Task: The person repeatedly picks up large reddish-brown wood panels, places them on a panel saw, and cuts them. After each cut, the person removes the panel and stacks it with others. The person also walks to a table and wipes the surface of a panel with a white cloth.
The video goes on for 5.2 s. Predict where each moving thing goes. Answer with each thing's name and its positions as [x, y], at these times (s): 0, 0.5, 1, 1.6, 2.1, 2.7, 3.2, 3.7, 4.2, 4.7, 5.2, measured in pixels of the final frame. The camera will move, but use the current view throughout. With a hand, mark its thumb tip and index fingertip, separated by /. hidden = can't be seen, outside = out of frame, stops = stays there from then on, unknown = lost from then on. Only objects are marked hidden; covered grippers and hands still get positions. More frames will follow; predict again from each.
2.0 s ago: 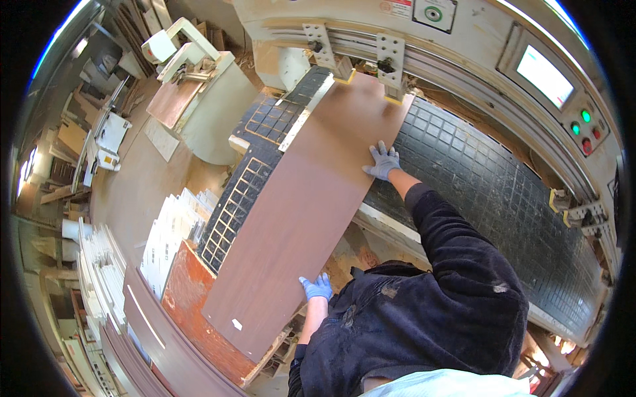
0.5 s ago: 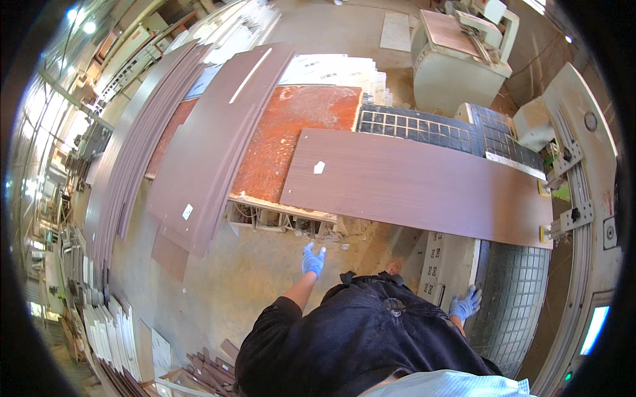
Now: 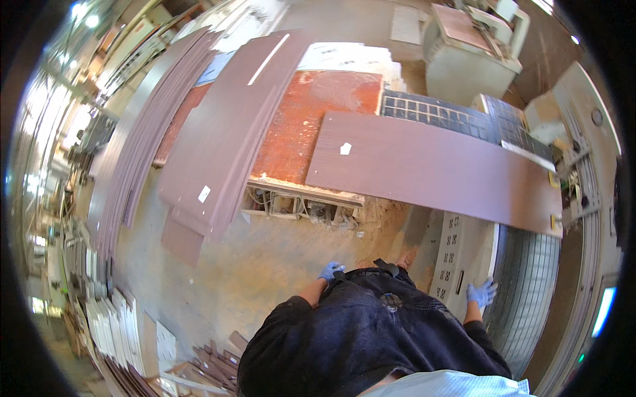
long rectangular reddish-brown wood panel: [442, 169] [442, 169] [442, 169] [442, 169] [442, 169] [442, 169] [446, 174] [436, 175] [426, 131] [427, 152] [419, 166]
left hand: [344, 267]/[341, 264] [326, 270]/[327, 270] [330, 269]/[329, 270] [328, 266]/[328, 268] [328, 264]/[327, 266] [333, 243]/[331, 242] [375, 213]/[372, 196] [391, 206]/[388, 190] [391, 119]/[378, 106] [372, 212]/[365, 196] [371, 245]/[365, 231]

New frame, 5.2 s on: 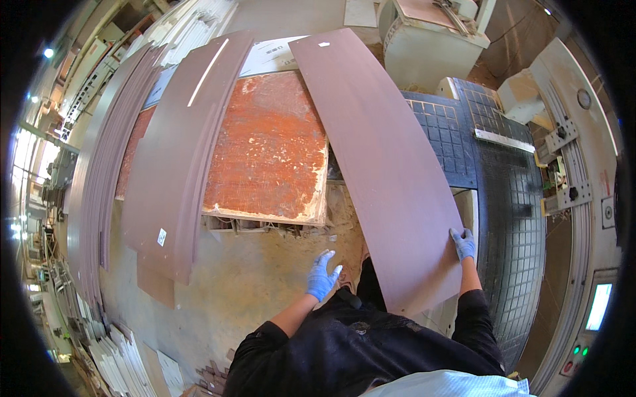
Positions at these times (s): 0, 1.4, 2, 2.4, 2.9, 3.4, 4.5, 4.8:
long rectangular reddish-brown wood panel: [388, 164] [345, 210] [385, 241] [399, 185] [412, 167] [415, 168] [428, 178] [427, 175]
left hand: [339, 267]/[331, 253] [224, 325]/[226, 333] [212, 281]/[211, 285] [256, 212]/[238, 203] [269, 195]/[251, 190] [266, 192]/[255, 190] [320, 273]/[309, 274] [329, 287]/[320, 286]
right hand: [451, 232]/[461, 236] [376, 240]/[374, 238] [407, 279]/[403, 277] [421, 219]/[414, 220] [438, 203]/[430, 209] [443, 206]/[436, 211] [498, 226]/[508, 221] [464, 252]/[477, 238]

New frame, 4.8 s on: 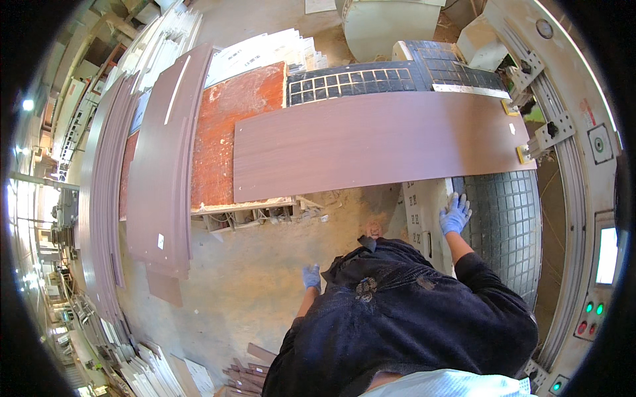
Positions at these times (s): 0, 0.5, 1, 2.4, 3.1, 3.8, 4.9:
long rectangular reddish-brown wood panel: [388, 141] [388, 141] [388, 141] [388, 141] [388, 141] [353, 137] [314, 160]
left hand: [317, 263]/[309, 264] [310, 282]/[304, 281] [311, 289]/[307, 287] [304, 286]/[300, 284] [307, 268]/[305, 266] [348, 176]/[350, 178] [347, 193]/[346, 186]
right hand: [445, 211]/[456, 195] [447, 222]/[464, 209] [444, 228]/[463, 210] [437, 228]/[460, 210] [442, 212]/[459, 206] [421, 128]/[424, 112] [373, 95]/[377, 98]

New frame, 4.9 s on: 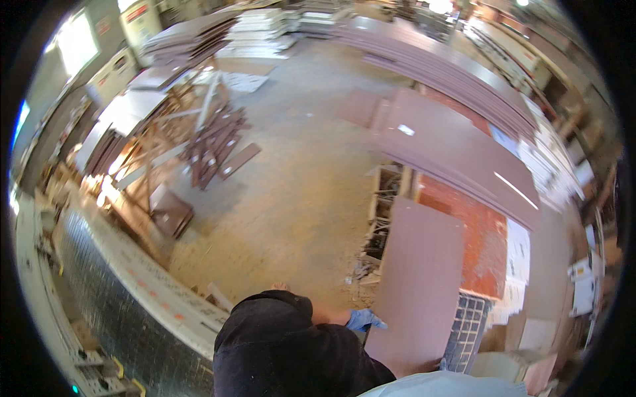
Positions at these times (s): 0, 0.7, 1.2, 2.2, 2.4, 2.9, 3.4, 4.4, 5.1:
long rectangular reddish-brown wood panel: [417, 303] [296, 224] [237, 153] [129, 101] [119, 104] [123, 95] hidden hidden hidden
L-shaped notched reddish-brown wood panel: [462, 154] [462, 154] [462, 154] [462, 154] [462, 154] [462, 154] [462, 154] [446, 158] [448, 169]
left hand: [388, 326]/[390, 325] [256, 224]/[269, 231] [221, 177]/[230, 182] [147, 139]/[155, 141] [134, 138]/[131, 144] [179, 143]/[178, 141] [306, 147]/[311, 144] [374, 140]/[380, 139] [399, 98]/[397, 91]
right hand: [440, 360]/[435, 362] [401, 288]/[414, 282] [328, 154]/[337, 161] [181, 96]/[187, 94] [168, 112]/[172, 108] [241, 180]/[245, 186] [274, 241]/[277, 248] [361, 178]/[362, 185] [373, 157]/[384, 169]

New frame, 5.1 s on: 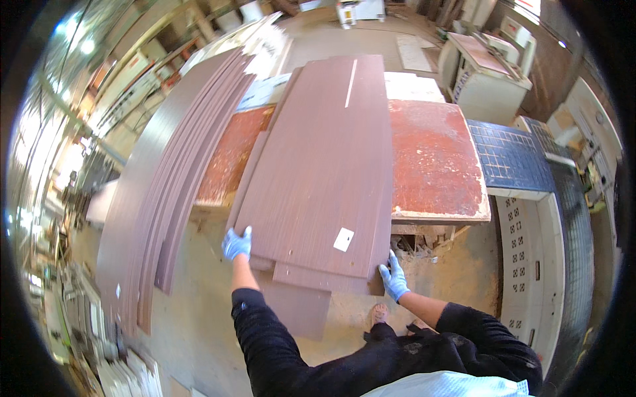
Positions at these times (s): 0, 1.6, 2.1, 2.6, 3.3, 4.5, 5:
L-shaped notched reddish-brown wood panel: [323, 159] [376, 240] [446, 241] [492, 208] [511, 189] [518, 194] [520, 196]
left hand: [251, 229]/[233, 230] [264, 357]/[268, 353] [307, 280]/[302, 276] [413, 224]/[396, 218] [467, 206]/[454, 193] [454, 224]/[439, 223] [458, 227]/[442, 229]
right hand: [380, 265]/[391, 248] [436, 284]/[431, 282] [497, 278]/[491, 279] [529, 253]/[521, 252] [534, 237]/[527, 245] [543, 232]/[536, 238] [544, 235]/[536, 240]

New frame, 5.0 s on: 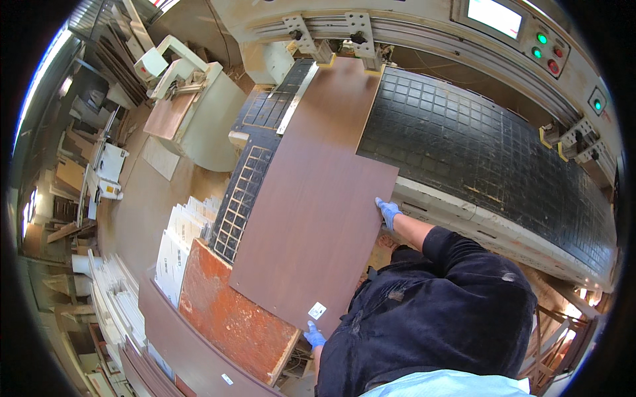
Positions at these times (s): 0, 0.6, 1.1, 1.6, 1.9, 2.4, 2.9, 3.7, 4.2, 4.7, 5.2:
L-shaped notched reddish-brown wood panel: [316, 194] [315, 194] [300, 222] [300, 222] [300, 222] hidden hidden hidden hidden hidden hidden
left hand: [309, 320]/[306, 326] [302, 329]/[303, 326] [354, 355]/[353, 365] [438, 355]/[440, 353] outside outside outside outside outside outside outside
right hand: [375, 197]/[377, 204] [390, 56]/[393, 44] [362, 15]/[357, 10] [352, 386]/[344, 389] outside outside outside outside outside outside outside

